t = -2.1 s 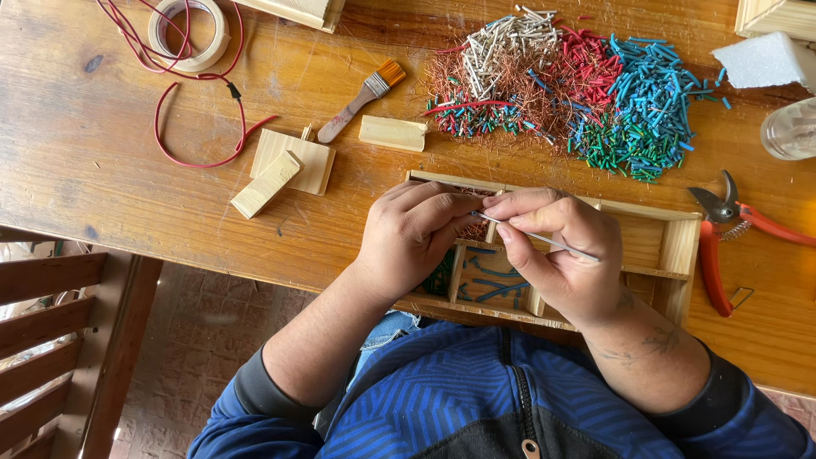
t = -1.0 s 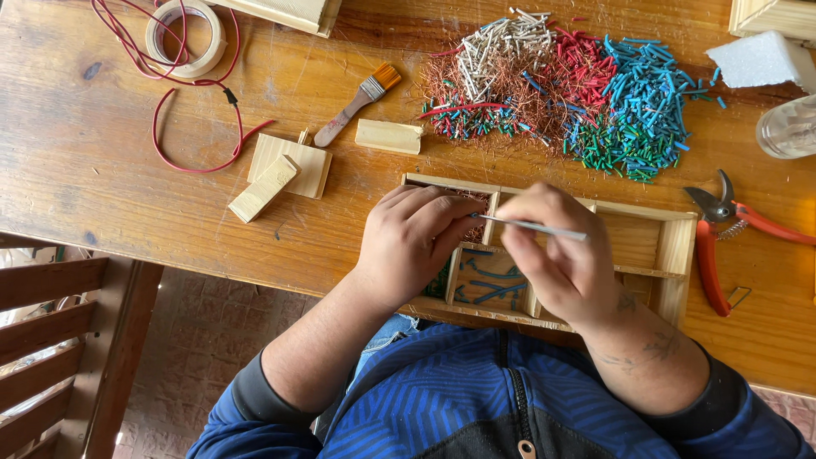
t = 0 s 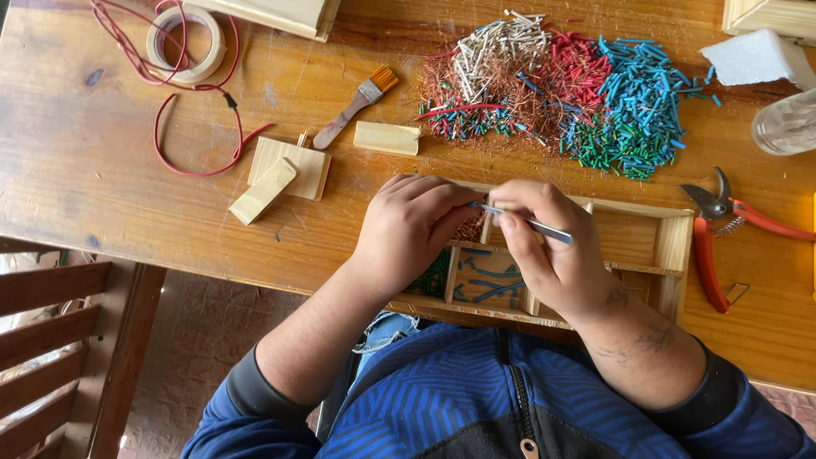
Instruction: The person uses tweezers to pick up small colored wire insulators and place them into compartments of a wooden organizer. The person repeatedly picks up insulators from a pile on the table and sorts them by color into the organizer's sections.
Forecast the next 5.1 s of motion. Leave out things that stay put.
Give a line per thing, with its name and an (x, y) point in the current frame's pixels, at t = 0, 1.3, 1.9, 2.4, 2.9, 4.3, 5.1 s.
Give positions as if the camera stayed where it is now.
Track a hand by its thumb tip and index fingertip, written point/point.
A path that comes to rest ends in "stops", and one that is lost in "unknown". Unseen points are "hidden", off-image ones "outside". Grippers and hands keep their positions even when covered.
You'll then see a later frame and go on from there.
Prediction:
metal tweezers: (523, 221) (552, 196) (548, 214) (545, 224) (543, 223) (530, 203) (539, 227)
blue wire insulator piece: (472, 205) (446, 185) (472, 208) (475, 214) (474, 216) (428, 185) (438, 197)
left hand: (477, 205)/(473, 196) (445, 176)/(456, 166) (480, 213)/(480, 201) (480, 217)/(480, 205) (479, 219)/(477, 209) (420, 177)/(418, 173) (425, 184)/(425, 179)
right hand: (511, 215)/(493, 197) (522, 190)/(525, 183) (505, 215)/(514, 207) (498, 223)/(507, 220) (501, 224)/(507, 221) (507, 203)/(494, 197) (513, 226)/(528, 220)

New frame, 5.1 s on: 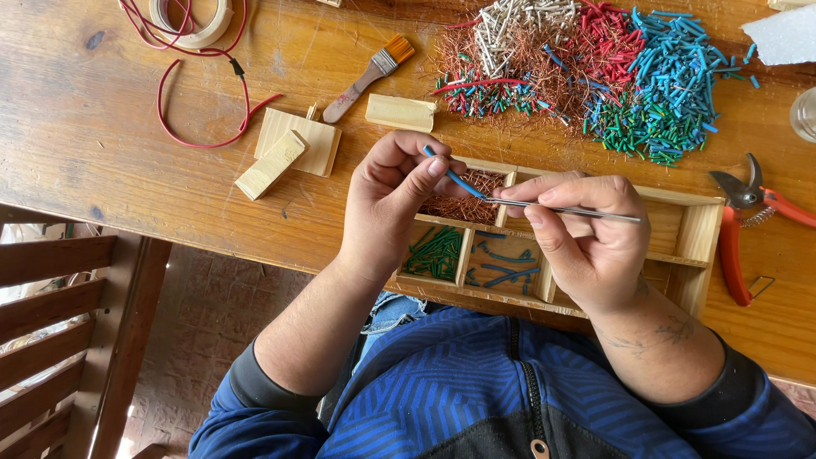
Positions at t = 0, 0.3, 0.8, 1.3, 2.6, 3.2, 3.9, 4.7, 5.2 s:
metal tweezers: (564, 209) (559, 217) (546, 221) (546, 214) (518, 209) (546, 252) (566, 251) (588, 185) (576, 235)
blue wire insulator piece: (455, 176) (454, 176) (452, 177) (454, 179) (409, 158) (443, 185) (476, 203) (477, 214) (472, 202)
left hand: (442, 161)/(441, 156) (441, 165)/(439, 160) (440, 167)/(437, 162) (443, 170)/(435, 165) (400, 146)/(398, 140) (429, 167)/(436, 157) (478, 202)/(485, 186) (482, 202)/(480, 169) (462, 178)/(461, 165)
right hand: (534, 208)/(552, 202) (530, 211)/(548, 208) (506, 213)/(518, 211) (508, 206)/(522, 204) (483, 201)/(495, 204) (501, 238)/(517, 239) (527, 235)/(543, 230) (553, 184)/(569, 177) (533, 237)/(555, 228)

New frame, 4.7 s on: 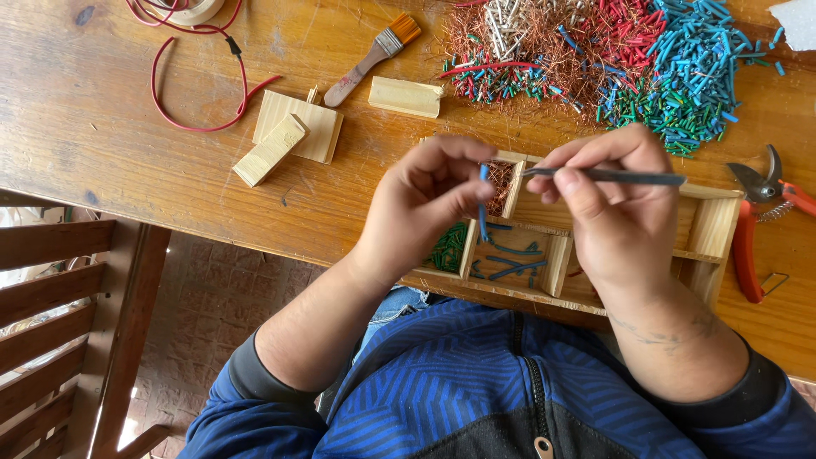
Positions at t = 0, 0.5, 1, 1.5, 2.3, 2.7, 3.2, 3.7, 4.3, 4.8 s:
metal tweezers: (602, 175) (589, 228) (590, 264) (620, 280) (670, 249) (711, 139) (676, 93) (660, 97) (749, 93) (645, 130)
blue wire insulator piece: (483, 204) (479, 191) (485, 200) (503, 216) hidden hidden hidden hidden hidden hidden
blue wire insulator piece: hidden hidden hidden hidden hidden hidden hidden hidden (649, 96) (563, 112)
left hand: (490, 191)/(488, 156) (469, 165)/(468, 152) (477, 175)/(480, 157) (492, 205)/(485, 188) (452, 137)/(457, 141) (422, 54)/(434, 61) (457, 75)/(470, 83) (457, 73)/(471, 84) (468, 76)/(467, 93) (472, 100)/(482, 95)
right hand: (565, 173)/(582, 166) (542, 229)/(566, 220) (548, 255)/(575, 247) (566, 265)/(583, 258) (636, 239)/(643, 233) (683, 137)/(690, 133) (660, 94)/(667, 93) (646, 99)/(645, 99) (742, 91)/(753, 78) (655, 129)/(658, 116)

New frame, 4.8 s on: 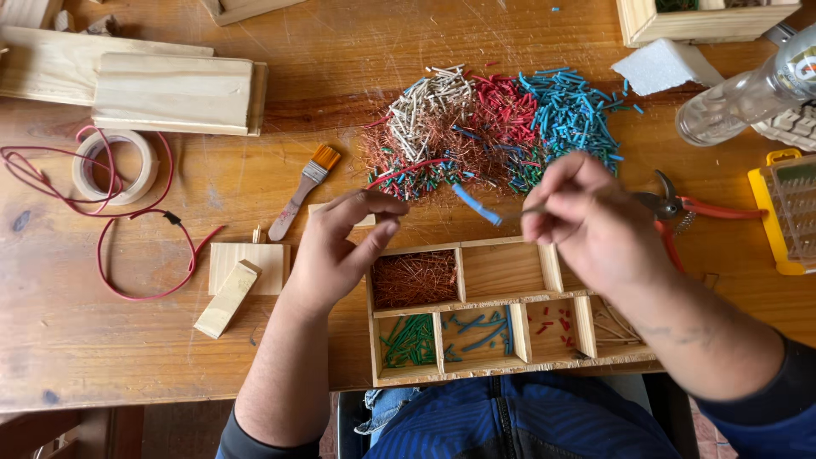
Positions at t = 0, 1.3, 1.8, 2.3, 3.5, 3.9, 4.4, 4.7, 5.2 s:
metal tweezers: (546, 205) (524, 311) (536, 305) (534, 318) (516, 266) (507, 253) (531, 303) (559, 298) (581, 180)
blue wire insulator piece: (476, 205) (446, 290) (459, 294) (457, 293) (409, 246) (428, 262) (475, 321) hidden hidden
left hand: (395, 223)/(402, 213) (440, 291)/(449, 280) (451, 299)/(459, 285) (451, 298)/(459, 284) (404, 241)/(405, 219) (422, 257)/(410, 241) (420, 266)/(420, 248) (403, 256)/(410, 258) (391, 242)/(401, 246)
right hand: (553, 203)/(551, 193) (505, 318)/(492, 312) (509, 312)/(512, 305) (505, 324)/(506, 316) (483, 282)/(481, 275) (477, 265)/(479, 254) (500, 324)/(506, 319) (526, 317)/(523, 313) (563, 186)/(569, 180)

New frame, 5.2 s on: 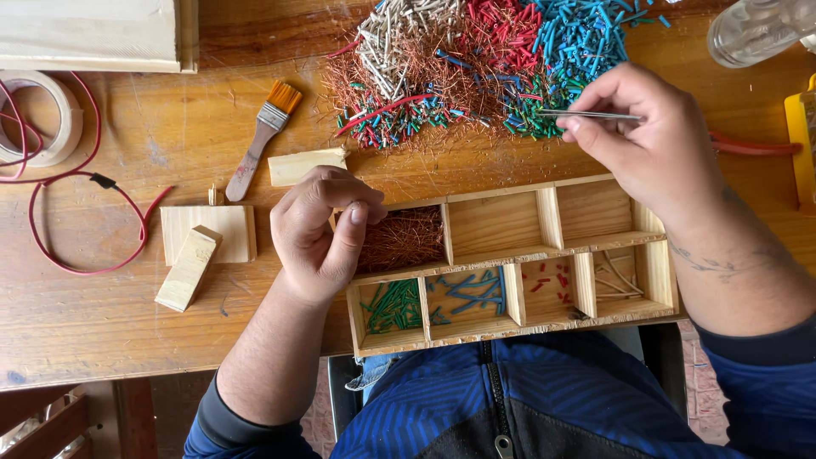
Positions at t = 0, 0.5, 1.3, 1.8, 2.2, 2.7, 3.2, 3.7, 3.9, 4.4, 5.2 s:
metal tweezers: (592, 115) (553, 71) (649, 42) (481, 205) (499, 166) (443, 248) (444, 250) (440, 248) (439, 245) (444, 247) (451, 251)
blue wire insulator piece: hidden hidden (562, 63) (418, 265) (385, 243) (410, 247) (413, 247) (421, 246) (422, 244) (429, 252) (424, 252)
left hand: (360, 203)/(375, 205) (363, 201)/(378, 205) (335, 195)/(355, 188) (401, 277)/(416, 243) (400, 254)/(400, 241) (406, 248)/(425, 228) (414, 252)/(428, 232) (420, 254)/(427, 232) (421, 250)/(429, 229) (421, 253)/(436, 244) (435, 271)/(429, 251)
right hand: (569, 123)/(576, 115) (543, 79)/(550, 74) (626, 53)/(640, 39) (490, 212)/(487, 199) (498, 177)/(505, 169) (480, 254)/(449, 243) (480, 252)/(455, 236) (483, 249)/(451, 239) (484, 244)/(449, 237) (475, 255)/(446, 247) (482, 256)/(455, 237)

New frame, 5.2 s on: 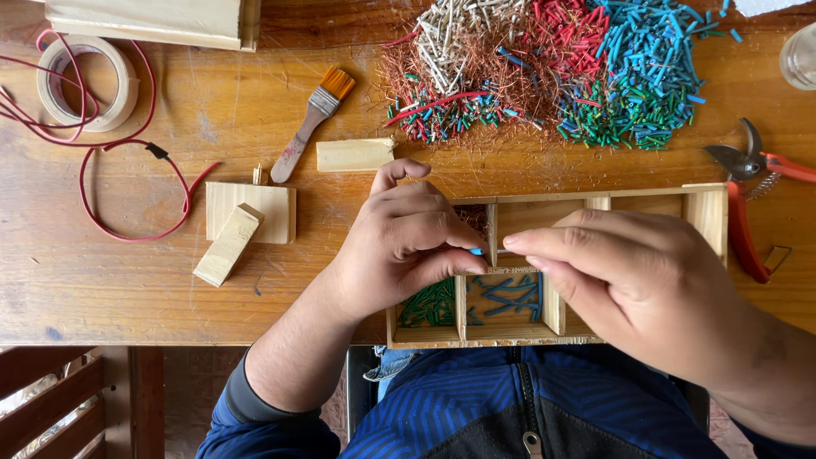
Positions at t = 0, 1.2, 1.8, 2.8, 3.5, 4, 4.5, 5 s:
metal tweezers: (507, 252) hidden hidden (584, 253) (573, 258) (562, 252) (571, 269) (579, 260)
blue wire insulator piece: (476, 251) (482, 257) (477, 249) (479, 246) (483, 249) (482, 246) (486, 256) (487, 237)
left hand: (485, 271)/(481, 250) (492, 268)/(487, 257) (489, 257)/(480, 245) (487, 262)/(489, 242) (490, 260)/(485, 244) (489, 257)/(481, 241) (496, 267)/(495, 250) (485, 246)/(487, 233)
right hand: (539, 260)/(514, 239) (529, 262)/(499, 249) (506, 263)/(490, 253) (541, 259)/(553, 249) (528, 258)/(547, 256) (524, 255)/(536, 254) (549, 269)/(520, 267) (542, 248)/(547, 275)

